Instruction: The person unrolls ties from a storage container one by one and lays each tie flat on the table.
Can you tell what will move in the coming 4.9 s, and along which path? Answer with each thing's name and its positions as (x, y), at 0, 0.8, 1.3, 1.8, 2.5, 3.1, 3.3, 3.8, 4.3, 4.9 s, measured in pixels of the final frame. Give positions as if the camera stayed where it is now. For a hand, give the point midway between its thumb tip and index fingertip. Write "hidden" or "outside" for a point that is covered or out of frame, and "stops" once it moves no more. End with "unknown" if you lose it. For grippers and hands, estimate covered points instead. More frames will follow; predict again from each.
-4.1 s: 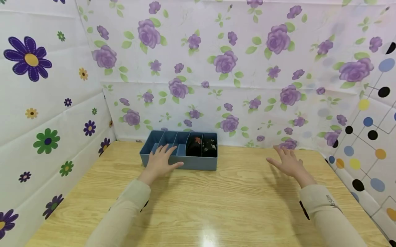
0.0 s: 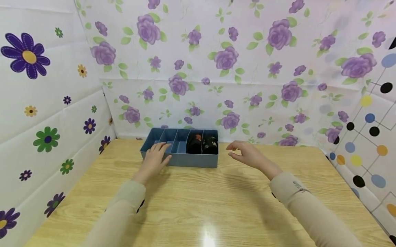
right hand: (224, 152) (203, 145) (198, 139) (192, 138) (191, 142) (191, 144) stops

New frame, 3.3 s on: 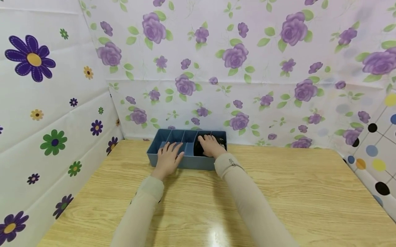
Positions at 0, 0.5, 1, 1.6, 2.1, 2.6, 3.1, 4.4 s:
dark tie with red floral pattern: (199, 147) (198, 148) (199, 148) (200, 146) (201, 145) (201, 144) (203, 144) (211, 144)
right hand: (198, 146) (196, 145) (197, 148) (198, 147) (199, 145) (200, 143) (202, 141) (211, 141)

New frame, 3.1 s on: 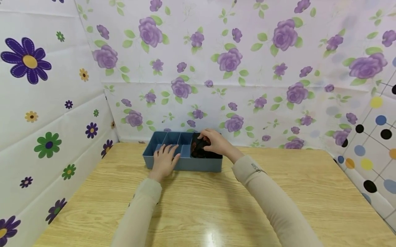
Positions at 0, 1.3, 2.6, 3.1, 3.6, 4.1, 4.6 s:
dark tie with red floral pattern: (199, 145) (207, 145) (218, 166) (219, 178) (217, 183) (216, 189) (217, 193)
left hand: (178, 149) (178, 149) (178, 149) (178, 149) (179, 149) (193, 162) (211, 182)
right hand: (198, 143) (207, 143) (220, 162) (221, 174) (218, 179) (217, 185) (217, 188)

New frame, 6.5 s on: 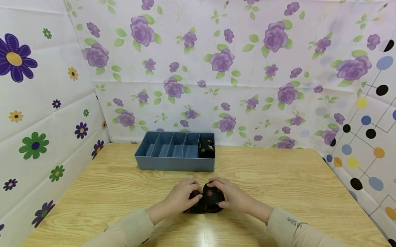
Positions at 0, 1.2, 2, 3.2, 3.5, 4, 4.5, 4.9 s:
left hand: (200, 193) (201, 203) (200, 204) (200, 204) (200, 204) (200, 204) (198, 203) (192, 201)
right hand: (209, 192) (209, 194) (210, 197) (214, 198) (215, 197) (216, 198) (214, 198) (207, 195)

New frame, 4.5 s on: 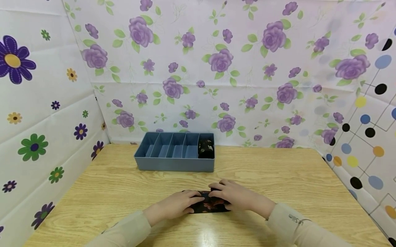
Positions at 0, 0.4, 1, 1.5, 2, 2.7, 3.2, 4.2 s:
dark tie with red floral pattern: (209, 202) (203, 201) (194, 200) (193, 197) (196, 196) (197, 196) (197, 195) (201, 195)
left hand: (198, 203) (192, 201) (184, 200) (183, 197) (189, 199) stops
right hand: (213, 198) (207, 195) (198, 194) (195, 190) (196, 193) (197, 192) (201, 191) (212, 191)

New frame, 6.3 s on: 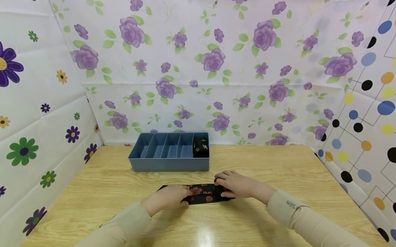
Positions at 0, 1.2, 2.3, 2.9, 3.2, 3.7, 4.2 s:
dark tie with red floral pattern: (200, 193) (207, 193) (209, 193) stops
left hand: (188, 200) (205, 197) stops
right hand: (215, 188) (221, 189) (223, 190) (222, 190) (225, 189) stops

